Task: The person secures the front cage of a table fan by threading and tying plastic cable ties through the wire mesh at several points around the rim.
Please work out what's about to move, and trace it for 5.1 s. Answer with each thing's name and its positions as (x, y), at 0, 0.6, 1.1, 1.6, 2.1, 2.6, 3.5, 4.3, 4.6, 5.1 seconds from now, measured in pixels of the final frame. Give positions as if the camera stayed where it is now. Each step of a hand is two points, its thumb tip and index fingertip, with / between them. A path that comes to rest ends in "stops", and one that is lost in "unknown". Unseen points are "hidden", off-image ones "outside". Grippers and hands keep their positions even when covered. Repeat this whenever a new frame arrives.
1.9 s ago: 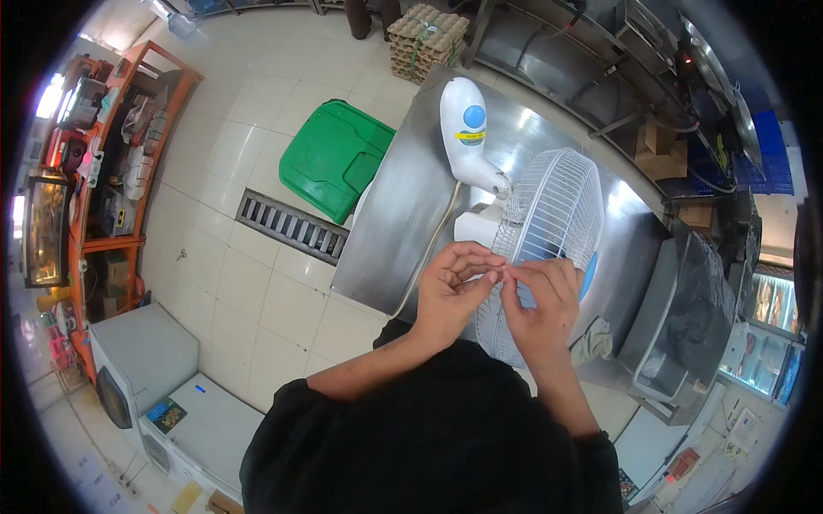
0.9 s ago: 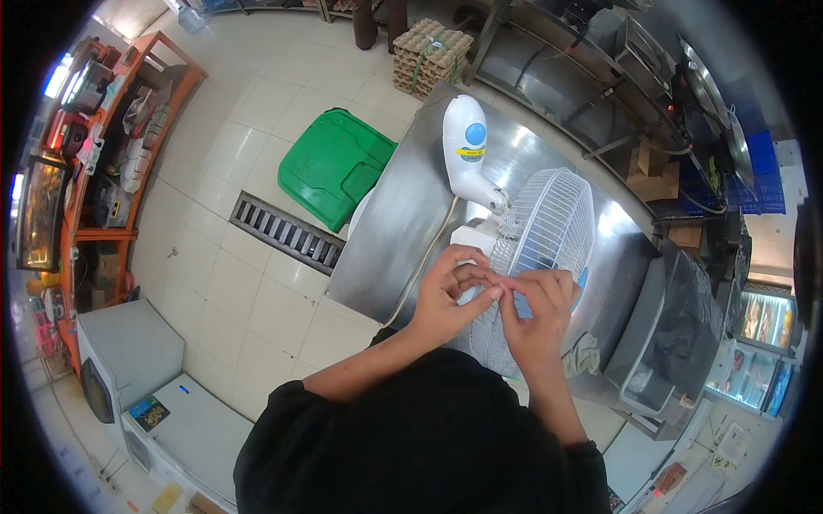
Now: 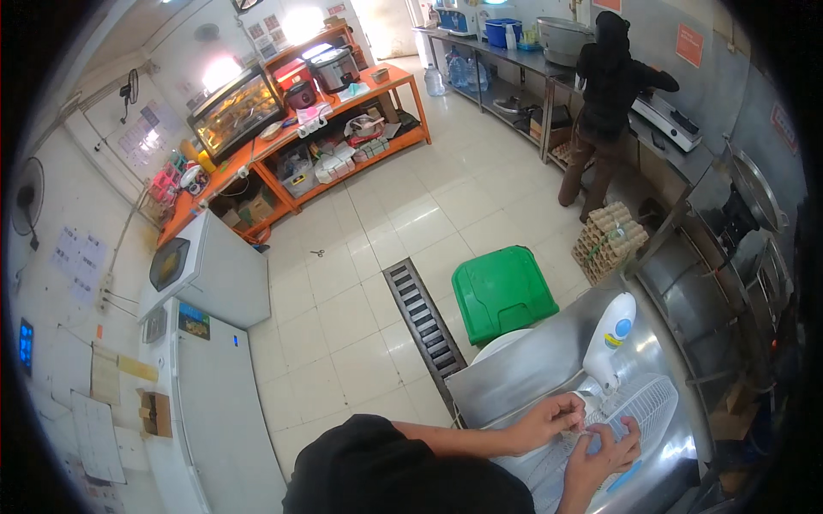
white plastic cable tie: (577, 425) (570, 412) (568, 401) (528, 431) outside outside (494, 487) (496, 489) (497, 489) (487, 479)
white plastic cable tie: hidden hidden (568, 508) outside outside outside hidden hidden hidden hidden
white plastic cable tie: hidden hidden hidden hidden hidden hidden hidden hidden (627, 458) outside
left hand: (580, 416)/(581, 416) (572, 426)/(578, 410) (577, 400)/(575, 398) (540, 439)/(542, 428) outside outside (501, 490)/(500, 483) (504, 474)/(504, 470) (505, 476)/(503, 476) (497, 467)/(499, 466)
right hand: (587, 438)/(594, 432) (615, 487)/(628, 481) outside outside outside outside outside (633, 447)/(633, 439) (629, 459)/(628, 456) outside

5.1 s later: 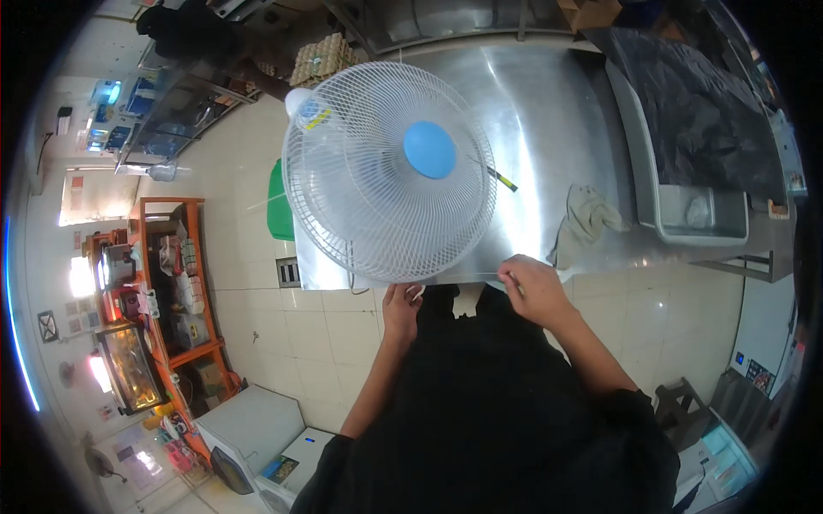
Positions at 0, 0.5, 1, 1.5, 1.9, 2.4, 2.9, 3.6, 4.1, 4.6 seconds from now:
white plastic cable tie: (417, 294) hidden hidden hidden hidden hidden hidden (438, 284) (439, 278) hidden
white plastic cable tie: (486, 275) (460, 273) (447, 276) (443, 277) (446, 278) (459, 283) (465, 276) (464, 273) (462, 267) (454, 269)
left hand: (404, 280)/(409, 277) (420, 274)/(421, 268) (425, 276)/(427, 268) (422, 273)/(423, 267) (441, 282)/(439, 277) (458, 289)/(455, 288) (454, 278)/(455, 271) (446, 272)/(441, 265) (446, 275)/(443, 263) (445, 271)/(433, 263)
right hand: (505, 274)/(506, 267) (486, 280)/(485, 270) (470, 282)/(467, 274) (467, 283)/(455, 267) (463, 284)/(456, 273) (462, 280)/(464, 274) (472, 274)/(472, 269) (481, 274)/(482, 272) (481, 268)/(474, 262) (471, 272)/(463, 264)

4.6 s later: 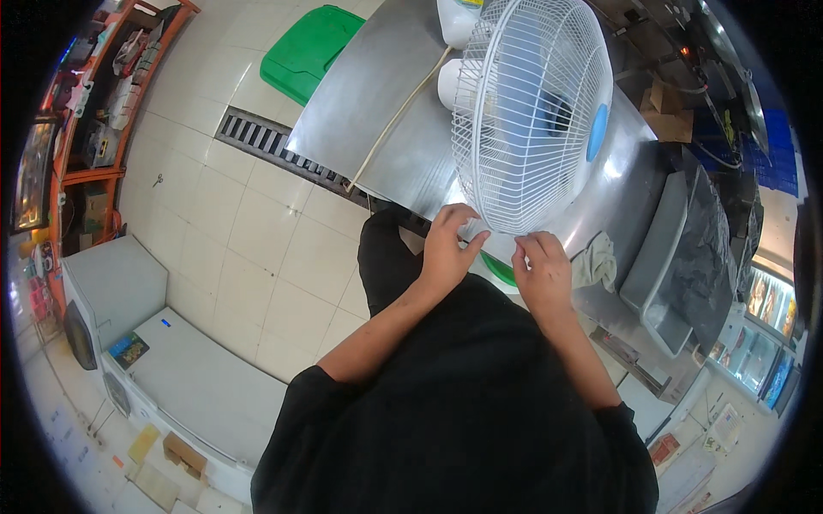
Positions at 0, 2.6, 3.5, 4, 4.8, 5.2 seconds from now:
white plastic cable tie: (502, 234) (495, 274) (478, 259) (482, 243) (483, 236) (484, 234)
left hand: (485, 229)/(478, 212) (430, 271)/(442, 247) (473, 252)/(471, 245) (475, 239)/(473, 233) (478, 229)/(476, 228) (472, 226)/(471, 228)
right hand: (520, 248)/(521, 237) (525, 268)/(532, 259) (488, 260)/(492, 259) (491, 244)/(490, 244) (488, 242)/(485, 241) (487, 242)/(484, 241)

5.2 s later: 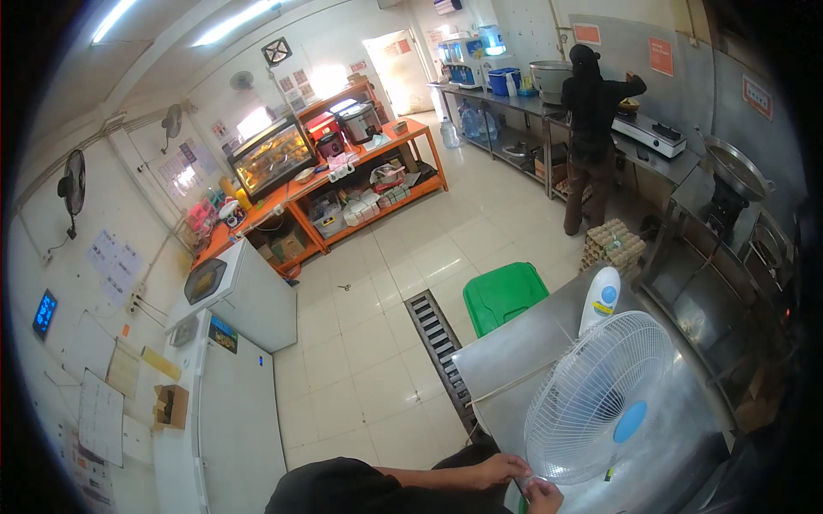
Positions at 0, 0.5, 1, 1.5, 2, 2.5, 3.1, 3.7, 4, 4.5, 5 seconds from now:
white plastic cable tie: (531, 478) (528, 477) (529, 475) (530, 476) (540, 478) (539, 476) (522, 469) (517, 464) (514, 461) (528, 473) (514, 477)
left hand: (526, 468)/(526, 470) (529, 470)/(529, 470) (530, 468)/(531, 469) (532, 469)/(531, 471) (534, 474)/(534, 474) (535, 471)/(534, 470) (527, 467)/(521, 470) (523, 459)/(520, 460) (521, 452)/(519, 454) (532, 466)/(525, 468) (518, 471)/(519, 472)
right hand: (529, 483)/(528, 482) (528, 483)/(527, 481) (530, 481)/(529, 478) (531, 480)/(530, 477) (533, 481)/(538, 475) (536, 480)/(533, 487) (531, 464)/(528, 475) (522, 466)/(521, 477) (519, 462)/(514, 476) (525, 471)/(523, 481) (525, 487)/(514, 489)

